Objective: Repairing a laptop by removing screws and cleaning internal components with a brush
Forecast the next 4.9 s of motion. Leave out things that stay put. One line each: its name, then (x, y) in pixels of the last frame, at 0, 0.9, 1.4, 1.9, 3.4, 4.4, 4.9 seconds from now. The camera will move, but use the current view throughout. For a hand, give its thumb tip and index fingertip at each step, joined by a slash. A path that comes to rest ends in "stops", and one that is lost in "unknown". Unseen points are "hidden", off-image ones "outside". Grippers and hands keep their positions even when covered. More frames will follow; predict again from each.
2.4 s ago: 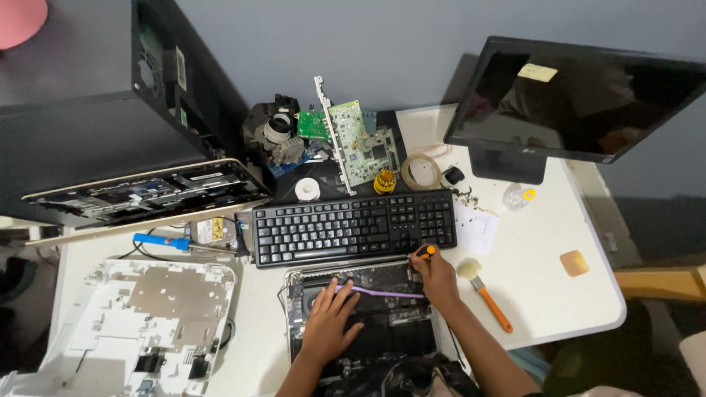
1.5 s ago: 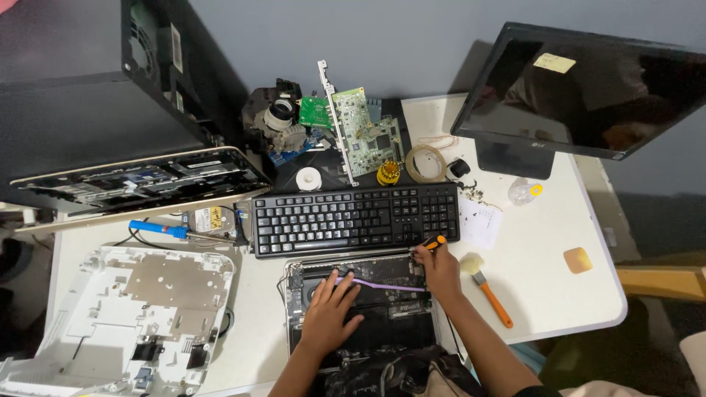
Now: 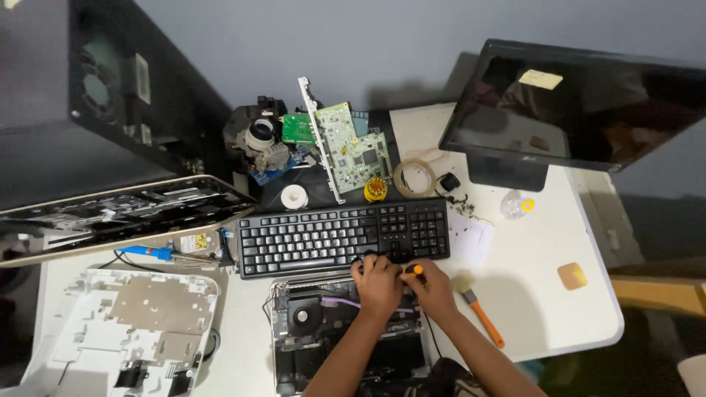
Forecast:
right hand: (403, 272)/(408, 266) (410, 276)/(411, 262) (408, 275)/(406, 264) (407, 274)/(417, 267) (413, 278)/(421, 266) (409, 288)/(405, 277) (411, 279)/(415, 267)

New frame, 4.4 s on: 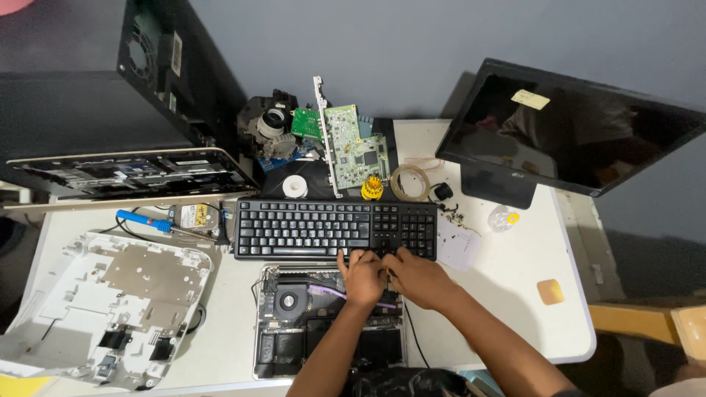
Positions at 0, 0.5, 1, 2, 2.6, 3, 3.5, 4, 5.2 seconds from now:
orange and black screwdriver: (391, 266) (390, 266) (400, 265) (403, 270) (396, 268) (401, 270) (408, 272) (415, 274) (411, 293)
left hand: (385, 270)/(386, 268) (385, 272)/(386, 267) (385, 270)/(386, 266) (385, 271)/(387, 270) (386, 271)/(385, 269) (375, 272)/(373, 272) (361, 273)/(363, 268) (312, 281)/(305, 282) (368, 329)/(370, 294)
right hand: (391, 276)/(389, 266) (395, 271)/(400, 260) (406, 265)/(405, 260) (408, 270)/(408, 271) (399, 264)/(411, 272) (403, 267)/(409, 276) (401, 267)/(398, 265) (414, 281)/(414, 267) (409, 297)/(416, 286)

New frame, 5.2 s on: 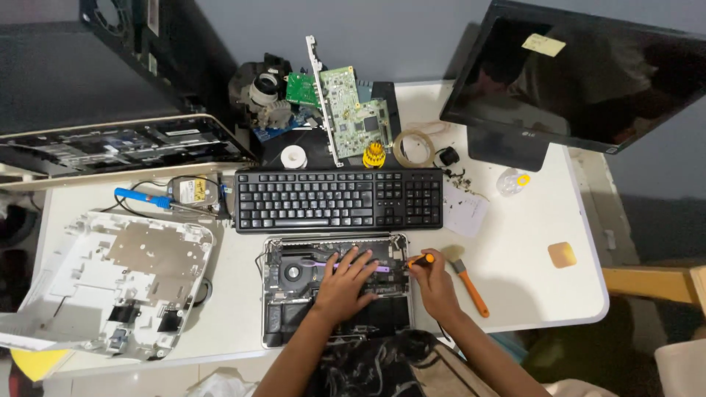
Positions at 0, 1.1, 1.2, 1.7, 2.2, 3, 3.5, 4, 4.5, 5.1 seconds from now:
orange and black screwdriver: (419, 260) (420, 245) (416, 250) stops
purple toothbrush: (344, 266) (331, 254) (343, 257) (420, 254) (406, 263) (418, 254) (415, 247) (410, 277) (417, 260) (425, 249)
left hand: (376, 297)/(378, 263) (367, 281)/(367, 281) (373, 284)/(376, 285) (385, 280)/(399, 273) (354, 245)/(356, 244) (350, 249)/(357, 244) (366, 278)/(355, 243) stops
right hand: (418, 264)/(424, 253) (416, 252)/(424, 244) (418, 254)/(427, 244) (422, 262)/(414, 269) (422, 278)/(415, 251) (426, 269)/(415, 248) (423, 267)/(413, 261) (417, 272)/(400, 262) (427, 271)/(413, 253) (430, 254)/(417, 238)

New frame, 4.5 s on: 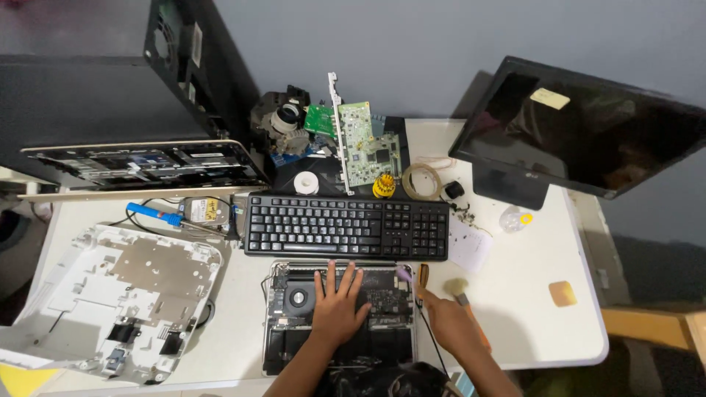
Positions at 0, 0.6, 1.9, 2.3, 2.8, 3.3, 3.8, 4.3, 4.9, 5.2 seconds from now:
orange and black screwdriver: (422, 282) (422, 282) (422, 282) (422, 282) (422, 282) (422, 282) (432, 285) (435, 298) (421, 302) (420, 302)
purple toothbrush: (424, 294) (432, 285) (423, 294) (414, 299) (419, 291) (380, 231) stops
left hand: (371, 306)/(361, 271) (372, 307)/(361, 272) (370, 306)/(359, 270) (371, 306)/(359, 271) (369, 308)/(358, 272) (369, 305)/(358, 271) (368, 306)/(358, 272) (393, 329)/(393, 302) (388, 332)/(398, 311) (388, 332)/(396, 313)
right hand: (431, 306)/(418, 287) (436, 288)/(422, 272) (427, 301)/(414, 282) (420, 310)/(409, 291) (424, 304)/(408, 289) (423, 260)/(429, 261) (440, 272)/(434, 272) (437, 298)/(443, 293) (419, 303)/(423, 295) (412, 306)/(418, 296)

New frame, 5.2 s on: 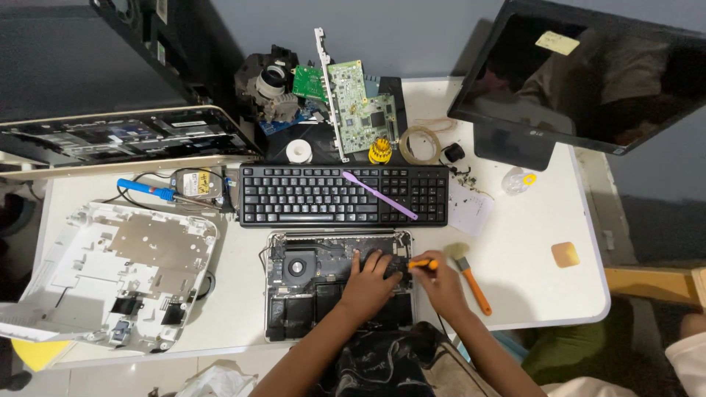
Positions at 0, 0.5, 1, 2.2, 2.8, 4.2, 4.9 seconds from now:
orange and black screwdriver: (421, 264) (428, 274) (427, 278) (434, 267) (409, 285) (420, 272) (415, 270)
left hand: (391, 294)/(398, 276) (393, 294)/(398, 284) (396, 296)/(400, 290) (382, 302)/(396, 291) (373, 299)/(383, 289) (369, 300)/(384, 286) (383, 293)/(382, 290)
right hand: (414, 268)/(420, 258) (416, 278)/(424, 269) (417, 280)/(425, 273) (417, 270)/(427, 265) (398, 288)/(403, 286) (406, 276)/(413, 270) (400, 274)/(407, 269)

